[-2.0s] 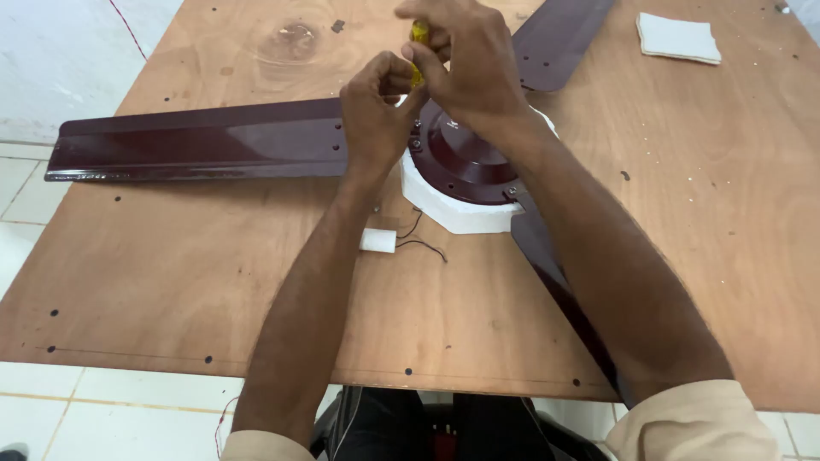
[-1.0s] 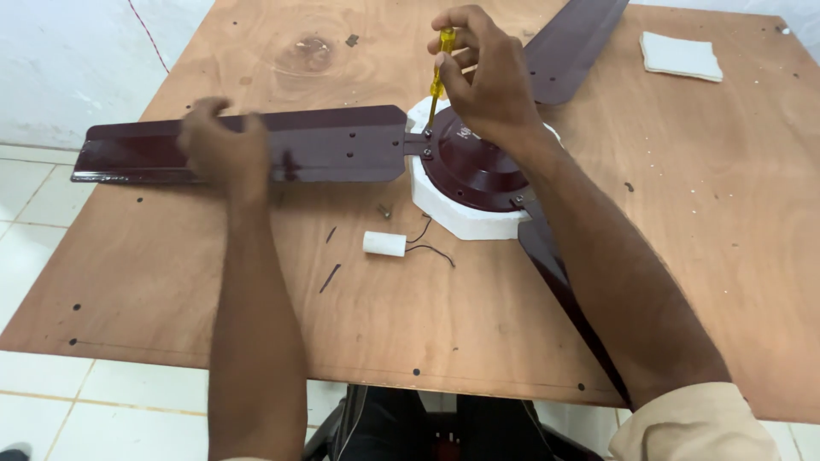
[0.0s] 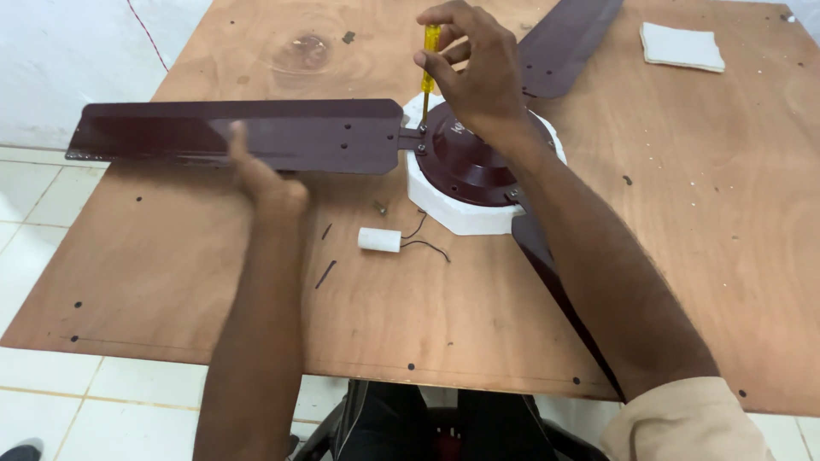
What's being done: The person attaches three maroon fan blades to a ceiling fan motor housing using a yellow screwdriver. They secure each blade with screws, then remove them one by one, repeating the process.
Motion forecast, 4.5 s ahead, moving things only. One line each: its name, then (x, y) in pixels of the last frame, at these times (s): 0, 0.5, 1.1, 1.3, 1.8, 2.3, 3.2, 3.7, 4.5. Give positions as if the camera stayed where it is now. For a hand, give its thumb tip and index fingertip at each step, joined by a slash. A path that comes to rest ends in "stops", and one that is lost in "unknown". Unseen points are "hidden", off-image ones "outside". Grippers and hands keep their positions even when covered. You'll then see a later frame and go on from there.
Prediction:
left hand: (233, 120)/(245, 119) (256, 117)/(269, 113) (282, 111)/(284, 111) stops
right hand: (412, 52)/(423, 13) (427, 54)/(415, 14) (419, 55)/(420, 17) (415, 50)/(422, 20) (421, 50)/(421, 15) (423, 56)/(431, 10) (425, 62)/(412, 21) (429, 61)/(414, 18) (430, 49)/(436, 13)

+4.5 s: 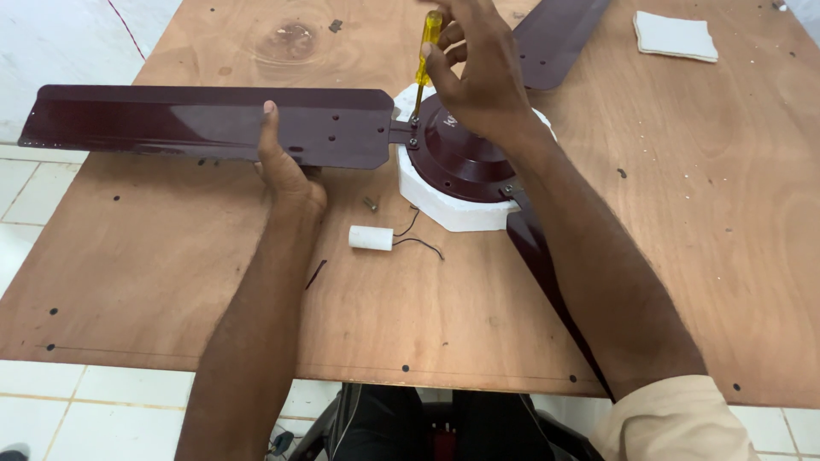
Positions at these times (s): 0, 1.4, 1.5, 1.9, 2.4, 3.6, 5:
yellow screwdriver: (425, 61) (417, 65) (422, 63) (425, 65) (427, 62) (435, 48) (494, 88)
maroon fan blade: (215, 124) (220, 128) (228, 130) stops
small metal screw: (415, 122) (416, 123) (418, 121) (417, 125) (418, 124) (387, 135) (387, 135)
left hand: (272, 106)/(274, 108) (274, 111)/(279, 112) (283, 118)/(285, 120) (287, 131)/(288, 129) stops
right hand: (426, 43)/(431, 6) (412, 54)/(405, 8) (404, 61)/(413, 11) (427, 52)/outside (421, 49)/outside (433, 53)/(420, 8) (411, 109)/(406, 100)

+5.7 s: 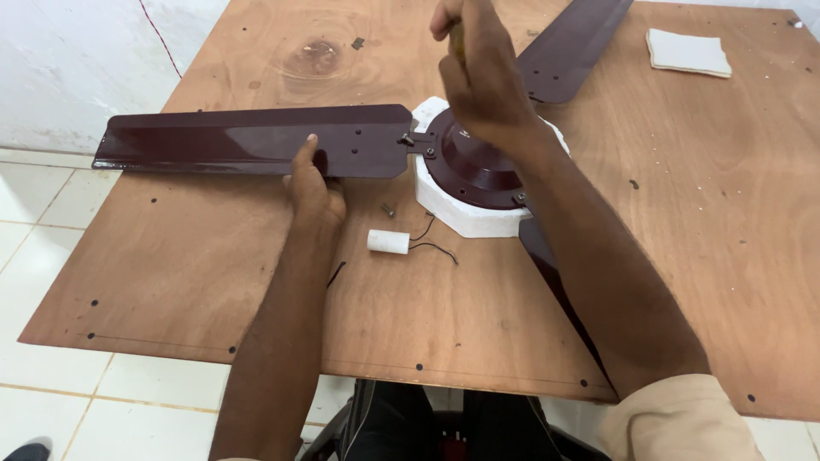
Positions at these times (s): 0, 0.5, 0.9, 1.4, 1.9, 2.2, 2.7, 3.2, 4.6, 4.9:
yellow screwdriver: (457, 51) (442, 98) (436, 106) (433, 97) (425, 101) (433, 99) (431, 102) (434, 98) (438, 95) (432, 105)
right hand: (461, 51)/(446, 25) (434, 74)/(434, 59) (428, 82)/(428, 69) (415, 86)/(415, 42) (416, 86)/(399, 47) (420, 85)/(420, 52) (418, 82)/(420, 57) (430, 75)/(426, 60) (452, 62)/(433, 41) (410, 74)/(420, 55)

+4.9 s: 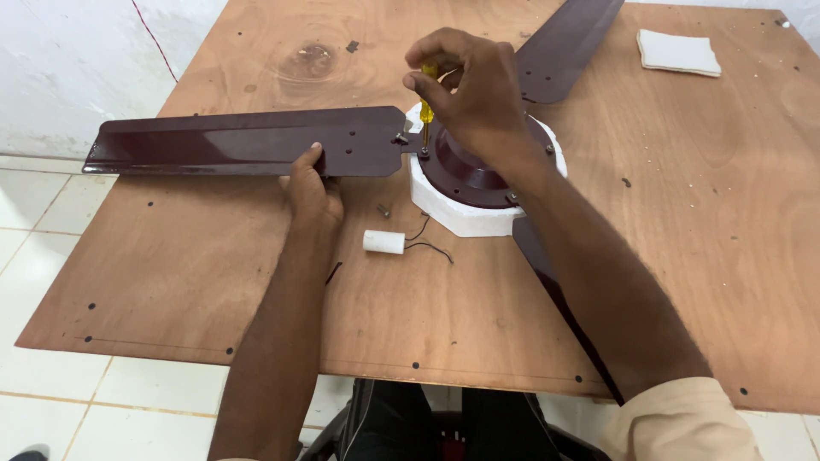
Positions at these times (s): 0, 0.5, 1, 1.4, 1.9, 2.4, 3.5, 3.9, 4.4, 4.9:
right hand: (404, 76)/(414, 57) (428, 63)/(420, 47) (435, 62)/(432, 26) (413, 74)/(429, 54) (408, 82)/(429, 57) (433, 69)/(417, 37) (422, 74)/(424, 39) (421, 76)/(432, 51) (419, 77)/(417, 59) (410, 82)/(412, 48)

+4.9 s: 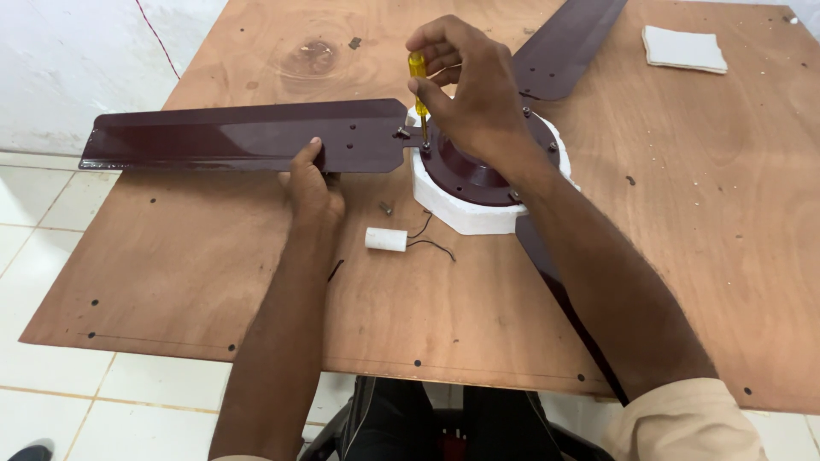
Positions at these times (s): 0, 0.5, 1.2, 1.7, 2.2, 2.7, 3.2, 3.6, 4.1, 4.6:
maroon fan blade: (250, 136) (250, 137) (248, 137) (246, 138) (233, 133) (240, 135) (229, 132) (228, 131) (218, 140) (196, 134)
small metal screw: (425, 146) (424, 147) (425, 146) (423, 148) (424, 146) (423, 145) (425, 147) (424, 147) (397, 123) (391, 135)
left hand: (317, 141)/(303, 140) (316, 142)/(300, 140) (315, 142)/(302, 138) (315, 142)/(300, 138) (311, 139)/(292, 132) (314, 142)/(294, 135) (307, 135)/(290, 130) (306, 135)/(292, 129) (279, 131)/(266, 127) (274, 127)/(247, 120)
right hand: (410, 79)/(412, 45) (409, 85)/(417, 49) (414, 77)/(425, 44) (400, 94)/(404, 61) (419, 79)/(417, 54) (413, 82)/(411, 57) (416, 97)/(383, 78) (410, 90)/(392, 70) (427, 83)/(399, 61) (441, 80)/(411, 55)

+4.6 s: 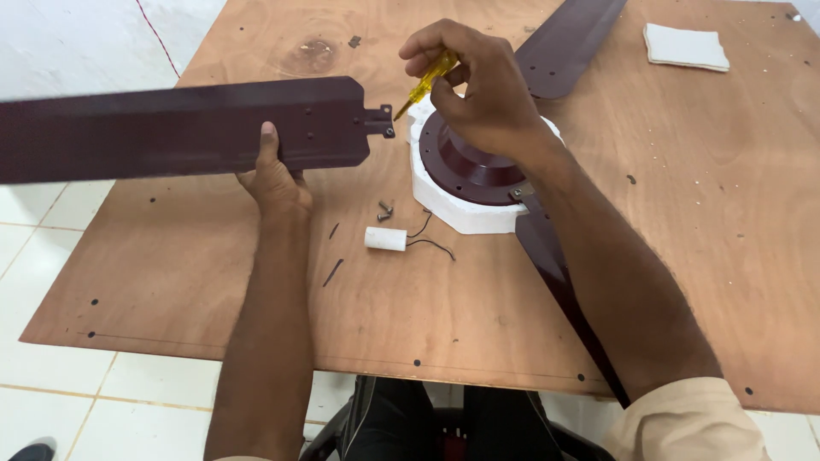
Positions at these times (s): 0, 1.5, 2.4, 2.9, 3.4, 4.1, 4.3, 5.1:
yellow screwdriver: (424, 87) (417, 104) (419, 117) (419, 121) (432, 146) (425, 168) stops
maroon fan blade: (192, 131) (216, 139) (219, 144) (215, 147) (220, 139) (230, 137) (227, 139) (181, 137)
small metal screw: (389, 132) (400, 146) (397, 131) (395, 129) (391, 107) (396, 119) (398, 124) (383, 170)
left hand: (272, 123)/(244, 117) (288, 134)/(279, 131) (286, 135)/(283, 137) (287, 135)/(283, 136) (281, 133)/(264, 136) (282, 126)/(273, 127) (287, 128)/(280, 131) (266, 135)/(248, 129)
right hand: (441, 77)/(410, 51) (413, 81)/(413, 69) (399, 133)/(413, 116) (394, 132)/(411, 121) (417, 86)/(419, 54) (392, 128)/(409, 109) (392, 133)/(401, 118) (391, 127)/(402, 115)

